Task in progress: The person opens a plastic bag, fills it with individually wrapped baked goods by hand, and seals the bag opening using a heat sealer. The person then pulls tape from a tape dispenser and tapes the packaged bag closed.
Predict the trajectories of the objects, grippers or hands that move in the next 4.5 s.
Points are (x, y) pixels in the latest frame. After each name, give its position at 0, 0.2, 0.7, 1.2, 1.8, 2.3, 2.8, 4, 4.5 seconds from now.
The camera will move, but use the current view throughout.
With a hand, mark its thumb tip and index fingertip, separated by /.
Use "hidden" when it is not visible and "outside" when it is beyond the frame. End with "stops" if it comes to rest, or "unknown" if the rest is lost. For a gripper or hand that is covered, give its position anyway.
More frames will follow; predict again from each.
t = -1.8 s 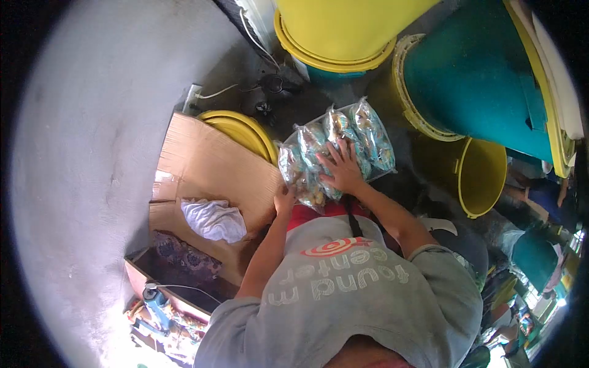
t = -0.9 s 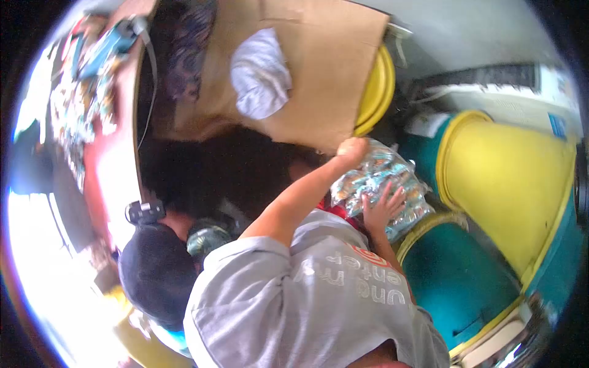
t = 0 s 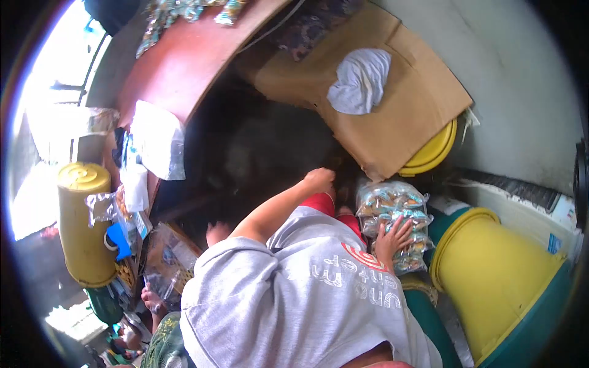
left hand: (330, 184)/(331, 181) (295, 192)/(296, 190) (211, 162)/(213, 154) (56, 298)/(49, 291) (68, 311)/(58, 304) (110, 351)/(101, 347) (125, 362)/(117, 361) (121, 245)/(123, 245) (119, 244)/(123, 247)
right hand: (383, 225)/(403, 216) (386, 227)/(403, 214) (263, 151)/(259, 141) (146, 157)/(144, 156) (123, 210)/(121, 215) (124, 253)/(120, 249) (128, 245)/(120, 247) stops

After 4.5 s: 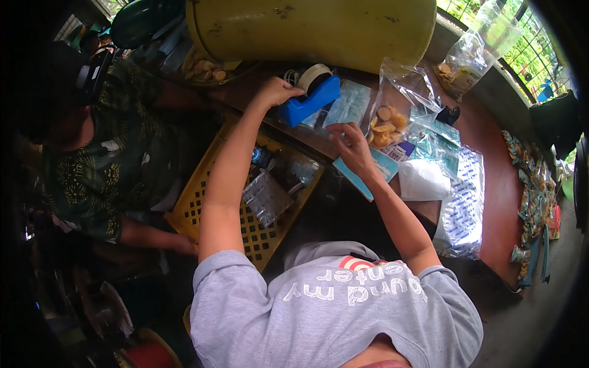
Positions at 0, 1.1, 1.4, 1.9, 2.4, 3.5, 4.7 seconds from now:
blue tape dispenser: (309, 97) (313, 93) (320, 93) (336, 97) (335, 99) (343, 102) (349, 104)
strip of clear tape: hidden hidden hidden hidden (331, 90) (401, 311) (386, 299)
left hand: (303, 93)/(290, 97) (307, 80)/(301, 86) (315, 78)/(310, 83) (338, 84)/(336, 89) (330, 95)/(330, 96) (345, 114)/(332, 104) (352, 116)/(349, 117)
right hand: (333, 138)/(330, 129) (288, 117)/(297, 100) (313, 120)/(316, 104) (344, 117)/(341, 104) (338, 91)/(336, 96) outside outside

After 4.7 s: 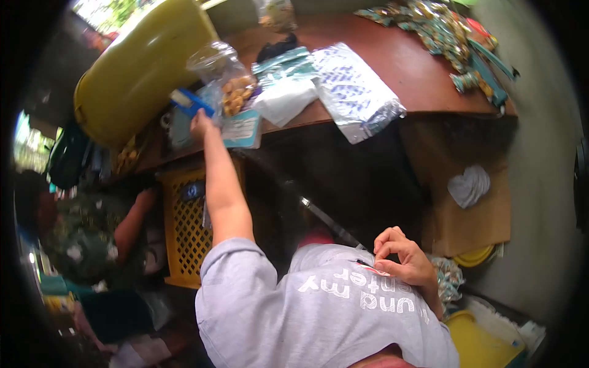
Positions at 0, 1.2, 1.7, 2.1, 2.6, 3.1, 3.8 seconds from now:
strip of clear tape: (306, 201) (431, 328) (457, 323) (470, 310) (469, 314) (456, 324) (446, 336)
left hand: (201, 109)/(202, 111) (463, 236)/(461, 235) (445, 236)/(444, 235) (432, 242)/(430, 243) (429, 249)/(428, 250) (429, 259)/(425, 256) (461, 294)/(463, 297)
right hand: (377, 270)/(379, 269) outside (489, 348)/(484, 349) (514, 309)/(510, 312) (516, 312)/(510, 318) (497, 336)/(490, 342) (436, 367)/(440, 367)

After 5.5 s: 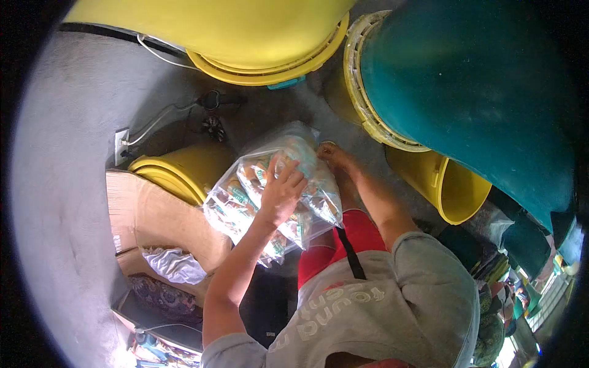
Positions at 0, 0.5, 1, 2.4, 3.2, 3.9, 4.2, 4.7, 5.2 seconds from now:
left hand: (297, 189)/(303, 184) (278, 219)/(249, 203) (279, 221)/(249, 205) outside outside stops
right hand: (314, 157)/(313, 156) (327, 145)/(320, 151) (317, 141)/(313, 148) outside outside outside outside outside outside

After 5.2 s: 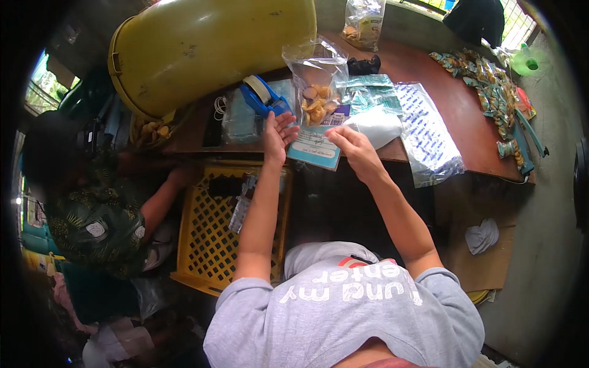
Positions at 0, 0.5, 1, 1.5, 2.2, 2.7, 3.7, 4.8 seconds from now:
strip of clear tape: (307, 127) (349, 163) (358, 176) (353, 179) (344, 187) (452, 225) (462, 340) (460, 334)
left hand: (271, 113)/(289, 115) (271, 108)/(291, 110) (281, 101)/(287, 106) (285, 105)/(285, 107) (280, 132)/(277, 135) (466, 137)/(462, 130) (463, 333)/(462, 330) (463, 329)/(461, 329)
right hand: (331, 134)/(326, 137) (404, 204)/(397, 208) (399, 214)/(389, 216) (408, 232)/(402, 235) (400, 228)/(400, 234) (436, 273)/(438, 273) (464, 356)/(464, 353) (459, 344)/(460, 340)

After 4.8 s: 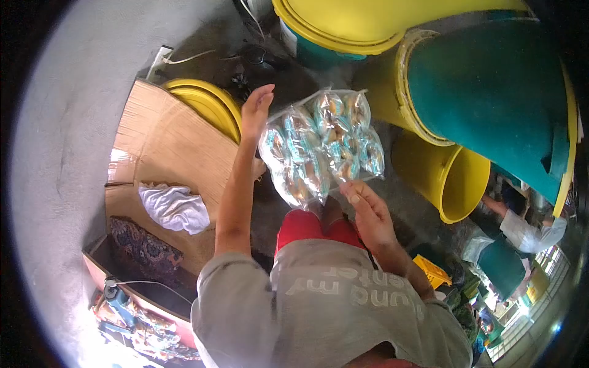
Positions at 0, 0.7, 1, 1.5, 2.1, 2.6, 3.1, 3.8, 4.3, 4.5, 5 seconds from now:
strip of clear tape: (308, 143) (342, 202) (337, 205) (331, 204) (328, 204) (319, 186) (317, 182) hidden hidden hidden hidden
left hand: (271, 93)/(274, 89) (333, 201)/(335, 199) (329, 200)/(333, 200) (325, 204)/(329, 199) (310, 186)/(312, 186) (305, 173)/(309, 173) (319, 193)/(317, 190) (326, 168)/(323, 142) stops
right hand: (353, 194)/(343, 194) (348, 205)/(343, 203) (338, 194)/(329, 195) (337, 208)/(332, 204) (338, 215)/(335, 216) (321, 194)/(318, 195) (313, 171)/(315, 169) (324, 159)/(336, 150) (381, 121)/(368, 113) (365, 118)/(353, 115) (325, 173)/(320, 165)

